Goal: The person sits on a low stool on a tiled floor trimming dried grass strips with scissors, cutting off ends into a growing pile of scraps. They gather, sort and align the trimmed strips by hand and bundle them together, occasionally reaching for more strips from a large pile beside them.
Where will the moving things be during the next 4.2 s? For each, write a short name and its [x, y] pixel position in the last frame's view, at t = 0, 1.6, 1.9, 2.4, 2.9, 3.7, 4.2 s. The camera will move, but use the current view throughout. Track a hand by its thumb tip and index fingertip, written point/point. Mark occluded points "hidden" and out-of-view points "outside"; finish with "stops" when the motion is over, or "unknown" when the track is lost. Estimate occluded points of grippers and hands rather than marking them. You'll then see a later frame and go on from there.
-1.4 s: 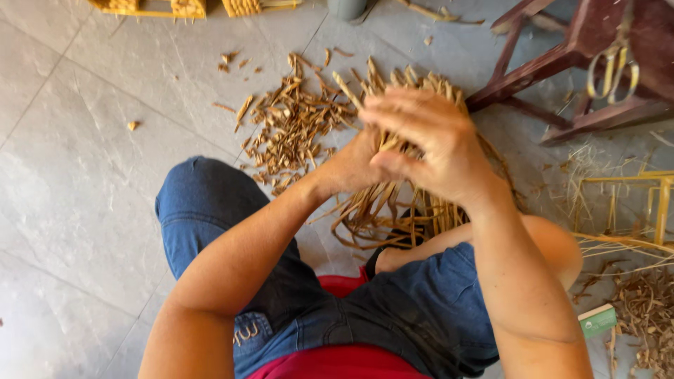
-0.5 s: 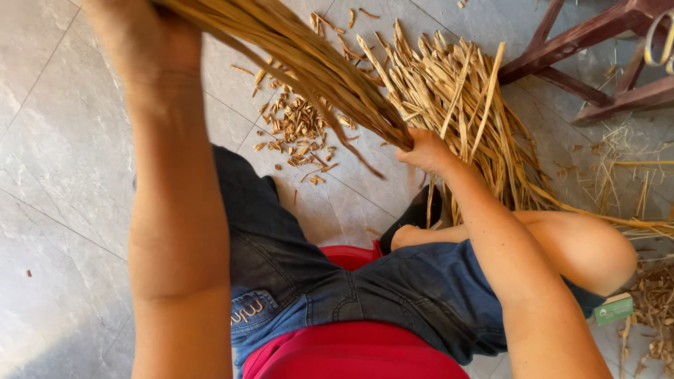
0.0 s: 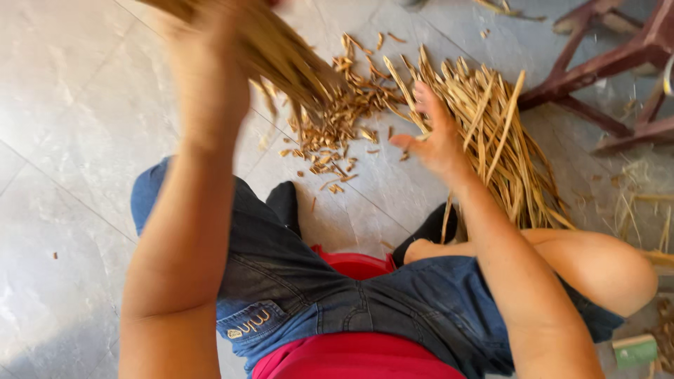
bundle of dried grass strips: [269, 47] [30, 133] [162, 58] [198, 174] [212, 179] stops
bundle of dried grass strips: hidden hidden hidden hidden hidden [534, 112] [394, 97]
left hand: outside [119, 82]/[91, 49] [173, 98]/[153, 71] [268, 151]/[259, 138] [280, 133]/[265, 105] [333, 117]/[329, 104] [436, 126]/[425, 81]
right hand: [395, 146]/[423, 88] [568, 86]/[529, 89] [568, 94]/[547, 94] [472, 145]/[525, 135] [474, 144]/[528, 110] [531, 125]/[542, 128] [406, 147]/[426, 130]

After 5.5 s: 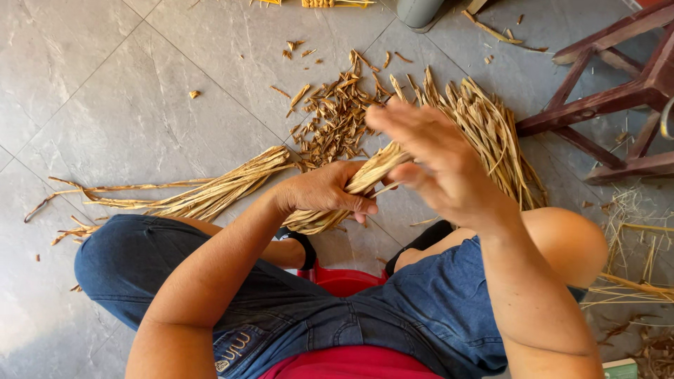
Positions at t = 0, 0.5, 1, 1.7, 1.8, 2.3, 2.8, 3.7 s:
bundle of dried grass strips: [353, 187] [351, 191] [347, 188] [331, 196] [332, 186] [332, 193] [332, 182] [303, 185]
left hand: [374, 209]/[384, 189] [373, 208]/[392, 190] [373, 203]/[385, 185] [371, 201]/[385, 183] [371, 196]/[390, 174] [378, 200]/[387, 185] [377, 183]/[376, 160] [350, 136]/[356, 147]
right hand: [408, 177]/[393, 107] [424, 166]/[399, 89] [384, 193]/[367, 127] [362, 199]/[348, 126] [388, 182]/[380, 108] [374, 190]/[364, 119] [361, 171]/[365, 138] [427, 145]/[429, 137]

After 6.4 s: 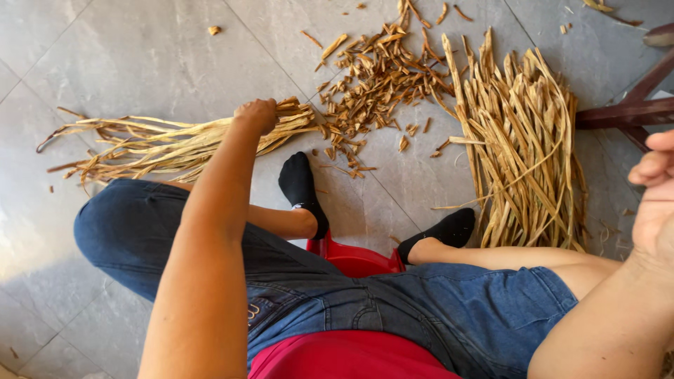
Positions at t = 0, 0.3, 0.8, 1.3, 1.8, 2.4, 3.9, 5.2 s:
bundle of dried grass strips: [200, 142] [204, 143] [183, 137] hidden hidden hidden hidden hidden
bundle of dried grass strips: hidden hidden hidden [545, 164] [563, 163] outside [406, 112] [430, 126]
left hand: [273, 117]/[267, 107] [280, 118]/[275, 106] [292, 100]/[283, 59] [317, 95]/[314, 49] [327, 100]/[335, 68] [393, 151]/[402, 125] [437, 125]/[442, 115] [451, 159]/[451, 152]

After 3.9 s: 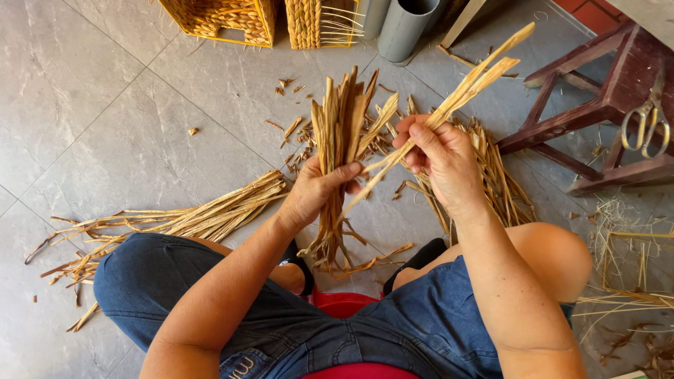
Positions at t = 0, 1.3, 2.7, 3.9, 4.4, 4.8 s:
bundle of dried grass strips: [334, 163] [349, 170] [352, 188] [358, 202] [353, 205] [351, 203]
left hand: [354, 167]/[358, 161] [365, 185]/[366, 182] [371, 204]/[372, 196] [370, 232]/[375, 220] [365, 228]/[372, 220] [364, 227]/[368, 216]
right hand: [419, 127]/[405, 127] [352, 194]/[355, 204] [380, 168]/[385, 164] [410, 203]/[389, 134] [445, 173]/[429, 110] [403, 169]/[408, 156]

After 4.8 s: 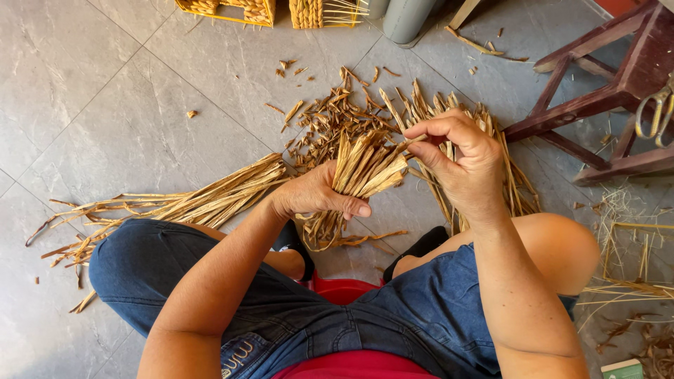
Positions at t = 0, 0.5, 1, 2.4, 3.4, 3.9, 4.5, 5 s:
bundle of dried grass strips: [353, 184] [321, 163] [270, 142] [191, 113] [179, 203] [176, 201] hidden hidden
single dried grass strip: [405, 144] [495, 110] [536, 100] hidden hidden hidden hidden hidden
left hand: [367, 210]/[370, 198] [344, 175]/[342, 170] [296, 131]/[300, 123] [228, 80]/[241, 73] [244, 172]/[246, 169] [266, 196]/[242, 151] [301, 121]/[290, 54] [323, 99]/[322, 56]
right hand: [409, 148]/[414, 134] [609, 77]/[601, 81] [659, 104]/[653, 108] [478, 94]/[464, 87] unknown

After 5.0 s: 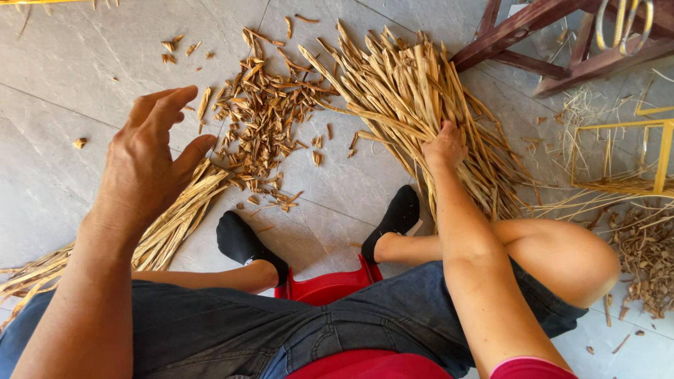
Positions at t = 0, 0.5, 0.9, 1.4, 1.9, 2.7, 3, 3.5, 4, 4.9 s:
bundle of dried grass strips: [434, 116] [477, 116] [451, 49] [287, 90] [353, 148] [342, 154] [331, 152] [330, 136] [338, 126] [348, 139]
left hand: [212, 140]/[191, 91] [258, 168]/[252, 128] [381, 216]/[372, 168] [339, 125]/[341, 101] [366, 203]/[373, 168] [372, 191]/[380, 168] [370, 173]/[381, 152] [372, 150]/[389, 121] [374, 129]/[356, 74] [389, 162]/[377, 123]
right hand: [423, 140]/[447, 117] [469, 131]/[470, 127] [450, 124]/[458, 94] [354, 199]/[349, 141] [602, 133]/outside [479, 156]/[399, 19] [491, 98]/[443, 7] [409, 101]/[394, 46] [406, 134]/[399, 17] [387, 133]/[422, 14]

